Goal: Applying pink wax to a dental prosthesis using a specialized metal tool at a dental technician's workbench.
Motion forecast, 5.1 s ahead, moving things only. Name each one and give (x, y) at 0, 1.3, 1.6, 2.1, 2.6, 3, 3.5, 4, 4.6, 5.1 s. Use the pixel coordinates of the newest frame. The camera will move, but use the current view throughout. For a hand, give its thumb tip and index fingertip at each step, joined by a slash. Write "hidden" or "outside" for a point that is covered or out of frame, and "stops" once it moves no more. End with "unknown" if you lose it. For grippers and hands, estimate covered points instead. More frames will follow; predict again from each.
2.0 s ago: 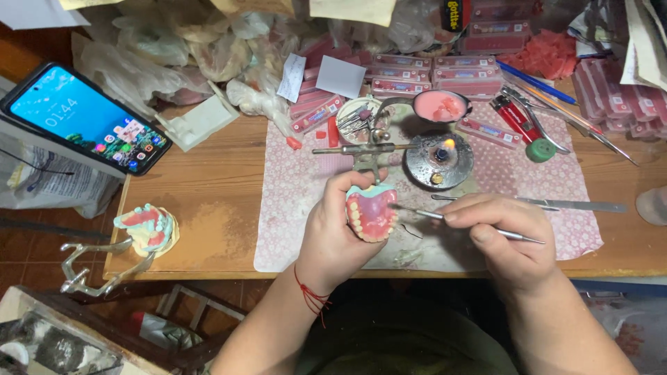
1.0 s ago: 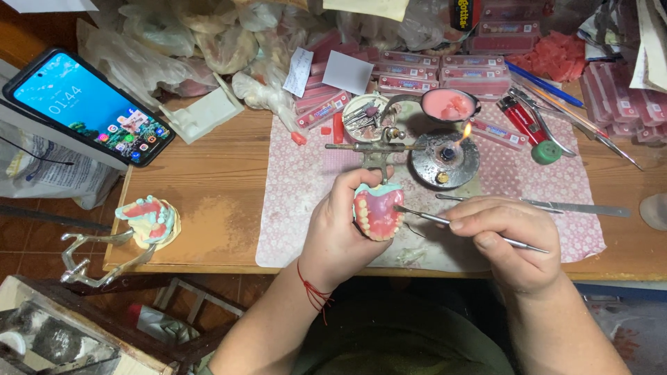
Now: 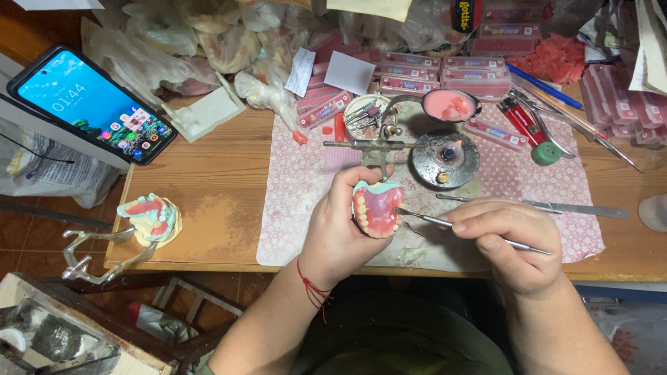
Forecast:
upper denture model on metal articulator arm: (377, 206) (380, 207) (381, 208) (380, 207) (371, 201) (375, 201) (374, 199) stops
metal wax spatula: (474, 231) (469, 220) (468, 219) (491, 202) (516, 170) (518, 171) (520, 171) (537, 134) (524, 132) (523, 134)
right hand: (483, 238)/(460, 233) (474, 230)/(453, 216) (475, 226)/(453, 215) (504, 210)/(479, 195) (531, 163)/(508, 158) (533, 164)/(510, 161) (537, 164)/(513, 162) (554, 128)/(537, 126) (542, 129)/(523, 127) (546, 130)/(522, 129)

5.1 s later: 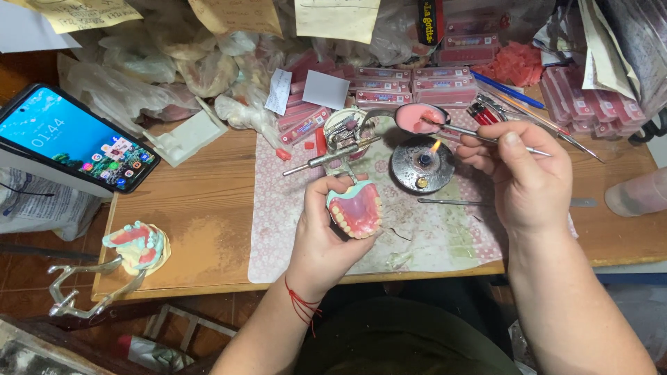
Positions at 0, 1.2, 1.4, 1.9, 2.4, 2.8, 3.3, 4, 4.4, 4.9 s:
metal wax spatula: (486, 138) (483, 138) (484, 139) (486, 141) (483, 143) (487, 152) (485, 172) (443, 227) (444, 223) (440, 221)
right hand: (504, 133)/(485, 133) (500, 134)/(483, 132) (503, 136)/(485, 135) (510, 132)/(488, 134) (511, 133)/(485, 136) (513, 144)/(487, 146) (509, 163)/(488, 167) (468, 224)/(443, 224) (470, 221)/(446, 218) (458, 223)/(435, 217)

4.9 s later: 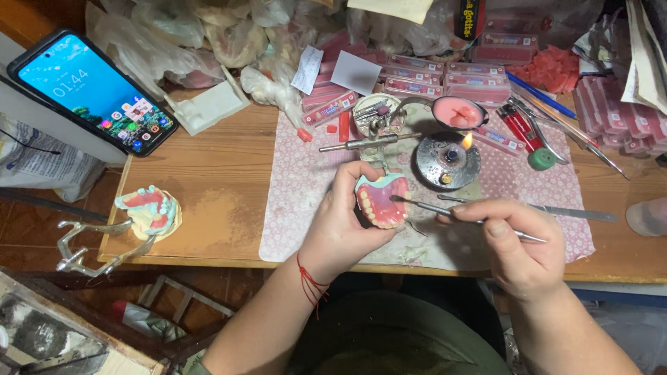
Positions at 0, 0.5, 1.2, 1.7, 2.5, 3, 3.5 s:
metal wax spatula: (469, 219) (466, 228) (516, 169) (520, 173) stops
right hand: (490, 222)/(463, 214) (486, 234)/(457, 227) (528, 161)/(514, 162) (530, 166)/(513, 162) stops

